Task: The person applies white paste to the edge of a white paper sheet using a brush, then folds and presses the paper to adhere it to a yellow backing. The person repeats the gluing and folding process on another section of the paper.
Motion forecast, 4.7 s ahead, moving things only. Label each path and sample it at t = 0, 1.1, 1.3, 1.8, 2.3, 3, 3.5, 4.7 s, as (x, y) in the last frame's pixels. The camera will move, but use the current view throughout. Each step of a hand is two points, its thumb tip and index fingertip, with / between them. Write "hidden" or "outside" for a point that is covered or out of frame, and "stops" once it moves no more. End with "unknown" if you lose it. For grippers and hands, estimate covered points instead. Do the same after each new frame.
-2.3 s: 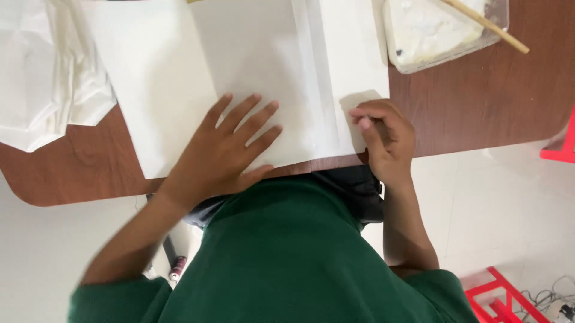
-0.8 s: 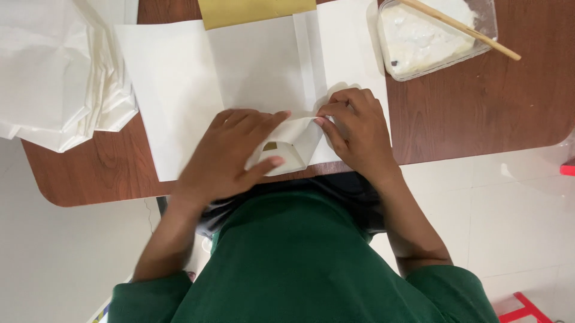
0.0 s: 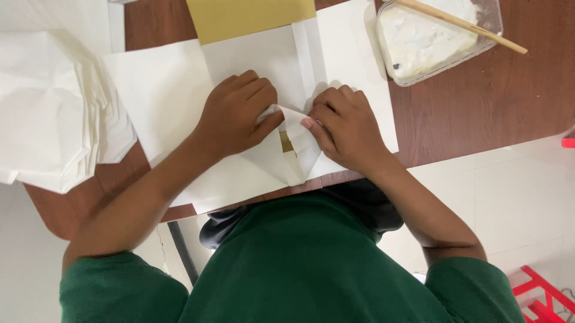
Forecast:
left hand: (282, 105)/(270, 109) (266, 85)/(266, 90) (265, 85)/(261, 90) (271, 113)/(247, 108) (256, 117)/(242, 116) (273, 82)/(263, 87) (268, 89)/(262, 92) (259, 94)/(252, 88)
right hand: (305, 116)/(310, 118) (279, 90)/(287, 93) (281, 95)/(295, 93) (295, 107)/(303, 100) (288, 114)/(304, 101) (284, 107)/(288, 96) (291, 106)/(300, 101) (292, 94)/(278, 85)

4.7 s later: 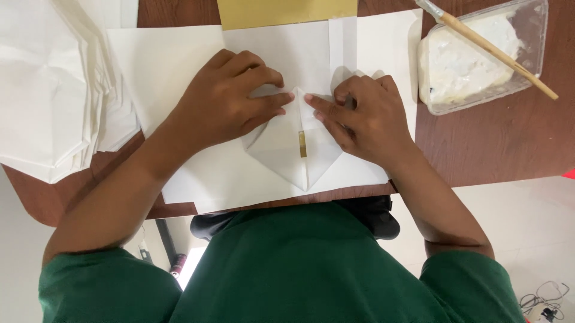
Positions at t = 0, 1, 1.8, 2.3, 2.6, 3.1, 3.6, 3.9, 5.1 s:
white folded paper bag: (296, 106) (295, 103) (293, 103) (296, 101) (298, 95) (297, 93) (295, 99) (294, 102) (284, 89)
wooden paste brush: (487, 48) (487, 48) (487, 48) (487, 48) (487, 48) (487, 48) (487, 48) (501, 43) hidden
left hand: (288, 104)/(282, 98) (274, 132)/(295, 83) (283, 137)/(307, 82) (278, 150)/(303, 80) (276, 148)/(302, 79) (274, 148)/(302, 81) (281, 159)/(294, 85) (283, 142)/(275, 91) (445, 123)/(458, 18)
right hand: (321, 107)/(309, 97) (319, 114)/(316, 102) (292, 155)/(287, 116) (294, 200)/(283, 162) (310, 229)/(292, 191) (310, 246)/(302, 194) (400, 131)/(411, 110) (456, 33)/(451, 36) outside

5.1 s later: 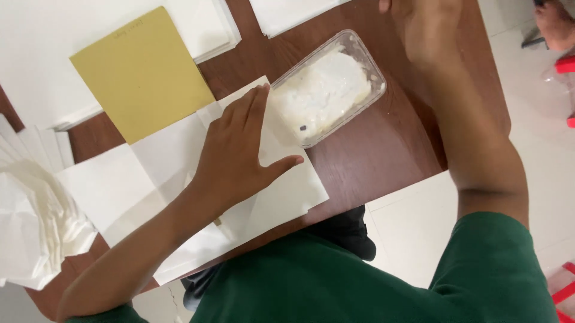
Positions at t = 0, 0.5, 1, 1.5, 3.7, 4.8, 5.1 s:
white folded paper bag: (190, 170) (190, 170) (190, 170) (190, 170) (209, 177) stops
wooden paste brush: hidden (432, 79) (423, 132) (420, 95) (404, 118) (307, 209) (318, 174)
left hand: (303, 159)/(265, 87) (322, 153)/(281, 71) (333, 143)/(286, 84) (330, 153)/(285, 84) (208, 164)/(194, 169) (208, 156)/(196, 162) (208, 156)/(194, 161)
right hand: outside/(395, 15) (352, 112)/(350, 96) (328, 113)/(336, 113) (346, 99)/(344, 105) (345, 131)/(349, 119) (211, 216)/(234, 201) (211, 182)/(220, 177)

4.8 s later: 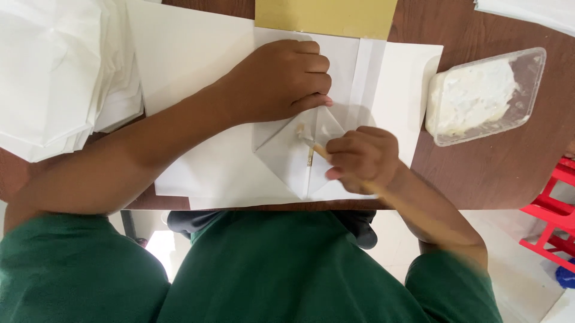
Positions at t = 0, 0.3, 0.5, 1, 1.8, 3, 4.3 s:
wooden paste brush: (391, 199) (432, 175) (397, 216) (395, 220) (442, 209) (448, 210) (452, 187)
right hand: (328, 173)/(341, 164) (351, 138)/(351, 134) (341, 161)/(365, 167) (336, 167)/(353, 161) (383, 172)/(378, 159) (374, 155)/(369, 145) (367, 165)/(365, 157)

